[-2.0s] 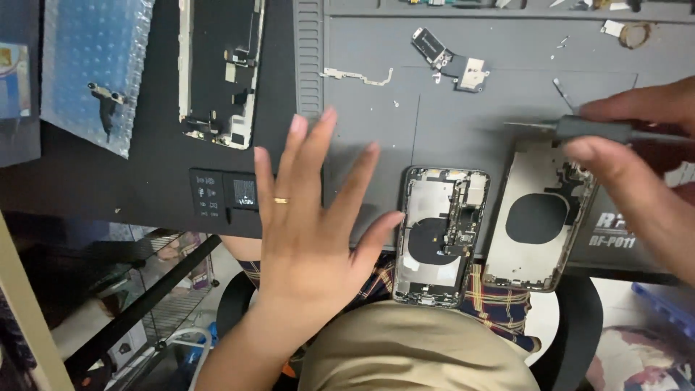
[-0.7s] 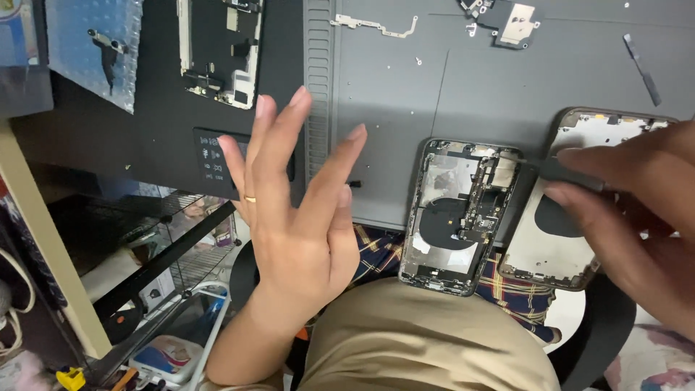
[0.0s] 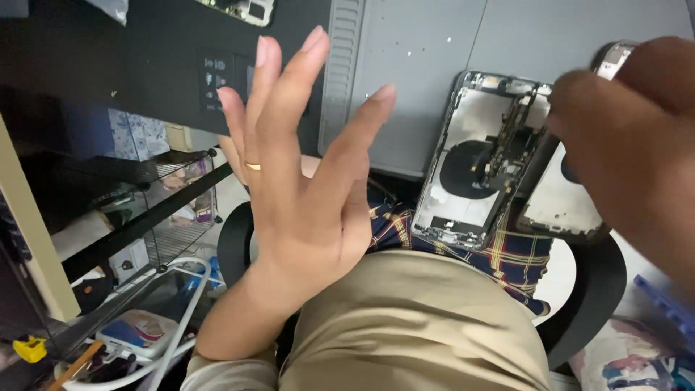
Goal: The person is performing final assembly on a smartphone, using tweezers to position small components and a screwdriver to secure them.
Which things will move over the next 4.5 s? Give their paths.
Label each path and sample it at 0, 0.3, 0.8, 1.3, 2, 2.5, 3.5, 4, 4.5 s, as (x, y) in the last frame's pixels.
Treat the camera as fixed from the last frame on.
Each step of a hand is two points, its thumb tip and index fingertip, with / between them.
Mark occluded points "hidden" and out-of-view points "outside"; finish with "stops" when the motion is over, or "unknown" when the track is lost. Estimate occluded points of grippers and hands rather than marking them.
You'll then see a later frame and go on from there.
grey precision screwdriver: (554, 109) (565, 100) (573, 98) (574, 105) (592, 99) (648, 98) (631, 138) (668, 180) (660, 169)
left hand: (322, 151)/(390, 102) (297, 184)/(342, 144) (303, 169)/(346, 132) (313, 159)/(356, 119) (325, 157)/(366, 117) (354, 117)/(386, 73) (495, 146)/(519, 84) (511, 179)/(502, 102) (527, 159)/(512, 75)
right hand: (558, 99)/(588, 144) (569, 103)/(575, 93) (577, 107)/(573, 98) (576, 119)/(571, 97) (615, 115)/(590, 82) (626, 109)/(617, 97) (594, 136)/(612, 122) (657, 242)/(671, 167) unknown

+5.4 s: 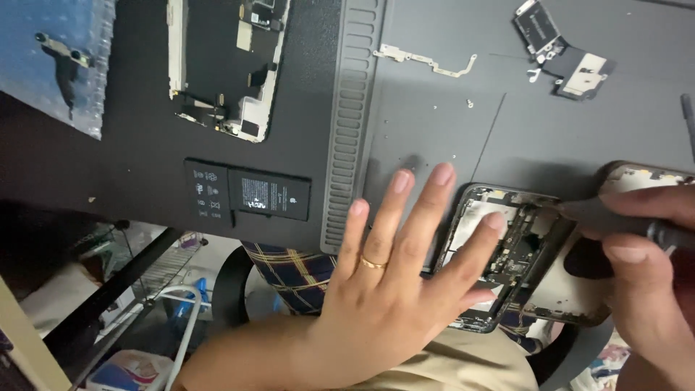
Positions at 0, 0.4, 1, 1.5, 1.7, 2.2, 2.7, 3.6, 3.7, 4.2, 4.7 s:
grey precision screwdriver: (624, 223) outside outside outside outside outside outside (684, 226) (674, 229) (646, 273) (619, 271)
left hand: (510, 299)/(499, 215) (506, 263)/(502, 185) (494, 168)/(576, 130) (572, 203)/(588, 133) (625, 229)/(618, 115) (640, 216)/(613, 77) (619, 214)/(629, 85) (511, 302)/(506, 226) (514, 304)/(508, 228) (540, 343)/(541, 245) (545, 337)/(543, 262)
right hand: (621, 228)/(611, 205) outside outside/(690, 109) (666, 130)/(670, 113) (687, 124)/(689, 107) outside outside (627, 231)/(644, 183) (618, 235)/(637, 192) (604, 273)/(617, 235) (583, 276)/(593, 237)

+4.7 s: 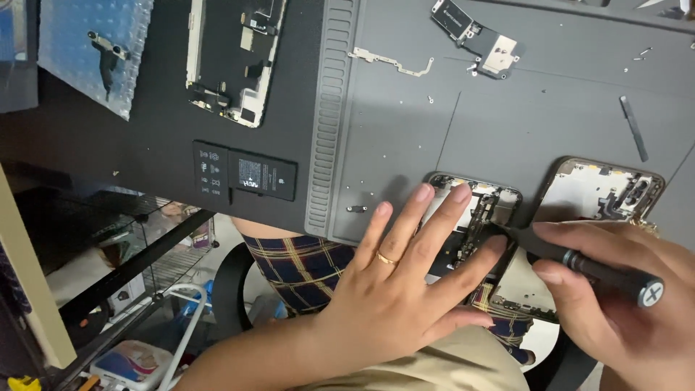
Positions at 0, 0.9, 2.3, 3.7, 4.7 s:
grey precision screwdriver: (573, 258) (525, 242) (537, 237) (591, 248) (667, 247)
left hand: (504, 319)/(499, 244) (480, 347)/(471, 256) (454, 322)/(436, 234) (489, 304)/(480, 223) (507, 214)/(491, 226)
right hand: (541, 263)/(552, 228) (512, 247)/(549, 248) (560, 263)/(542, 236) (543, 249)/(554, 223) (619, 245)/(622, 219)

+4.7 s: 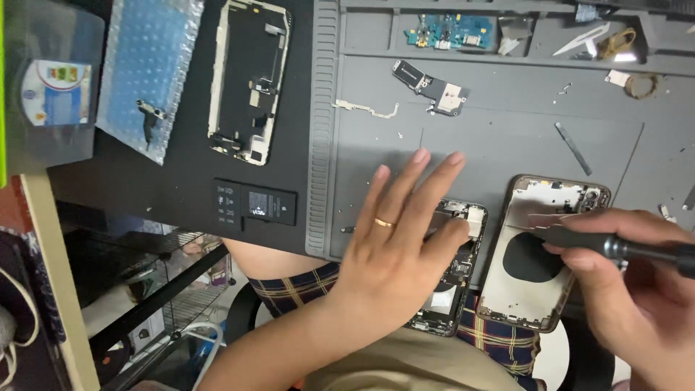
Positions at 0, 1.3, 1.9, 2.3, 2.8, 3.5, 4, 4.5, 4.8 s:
grey precision screwdriver: (608, 245) (694, 239) (518, 232) (498, 218) (520, 207) (526, 199) (512, 193) (502, 200) (506, 211)
left hand: (466, 223)/(452, 234) (468, 126)/(473, 148) (426, 322)/(426, 232) (392, 372)/(418, 266) (387, 367)/(418, 268) (384, 360)/(413, 271) (389, 357)/(415, 269) (417, 343)/(427, 238) (417, 342)/(424, 239)
right hand: (568, 247)/(571, 224) (670, 243)/(656, 217) (545, 227)/(497, 213) (520, 213)/(479, 200) (537, 208)/(497, 203) (529, 207)/(504, 200) (511, 201)/(491, 201) (508, 201)/(489, 192) (505, 205)/(490, 214)

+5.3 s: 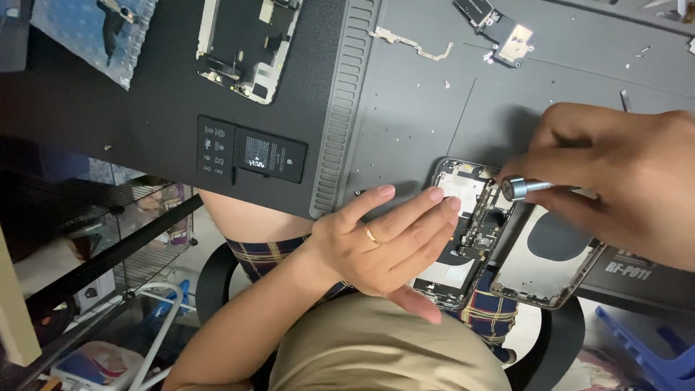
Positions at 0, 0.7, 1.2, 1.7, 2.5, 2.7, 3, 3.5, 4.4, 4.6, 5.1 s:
grey precision screwdriver: (527, 187) (539, 201) (548, 188) (601, 107) (639, 274) (649, 320) outside outside outside outside outside
open phone chassis with logic board: (457, 234) (457, 234) (457, 234) (457, 234) (457, 234) (457, 234) (458, 252) outside outside outside outside
left hand: (447, 327)/(452, 217) (444, 325)/(450, 219) (444, 327)/(450, 219) (443, 330)/(450, 225) outside/(368, 348) (314, 286)/(371, 303) (424, 274)/(400, 297) outside/(414, 385) outside outside outside
right hand: (528, 188)/(503, 175) (543, 196)/(523, 190) (545, 175)/(515, 190) (572, 114)/(573, 101) (617, 295)/(591, 303) outside/(654, 305) outside/(654, 370) outside outside outside outside

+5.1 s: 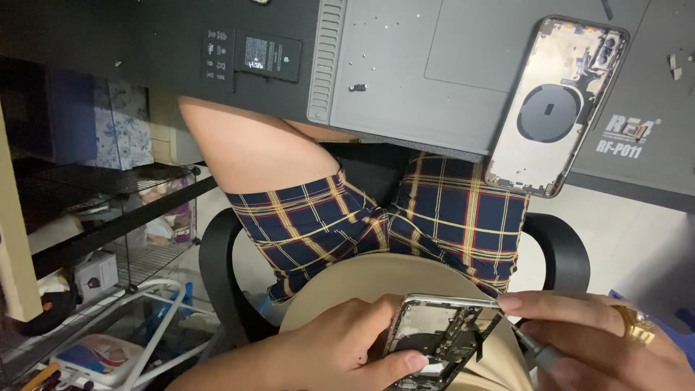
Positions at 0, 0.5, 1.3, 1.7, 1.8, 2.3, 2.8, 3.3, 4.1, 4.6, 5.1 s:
grey precision screwdriver: (548, 358) (611, 338) (519, 325) (600, 331) (600, 325) (582, 291) (549, 353) (529, 350) (560, 325) (566, 314) (521, 354)
open phone chassis with logic board: (438, 348) (444, 351) (436, 331) (437, 338) (438, 338) (431, 324) (406, 327) (408, 325) (414, 330) stops
left hand: (418, 351)/(426, 307) (421, 354)/(423, 324) (420, 345)/(421, 312) (419, 352)/(415, 326) (419, 352)/(414, 327) (420, 332)/(426, 295) (413, 289)/(395, 312) (412, 291)/(438, 261) (417, 295)/(442, 268) (417, 295)/(440, 270) (413, 287)/(431, 261)
right hand: (539, 360)/(529, 350) (638, 351)/(577, 311) (522, 349)/(516, 326) (593, 338)/(563, 307) (614, 333)/(563, 301) (584, 302)/(545, 268) (543, 371)/(520, 329) (521, 340)/(508, 319) (580, 346)/(534, 311) (584, 324)/(536, 296) (498, 355)/(502, 330)

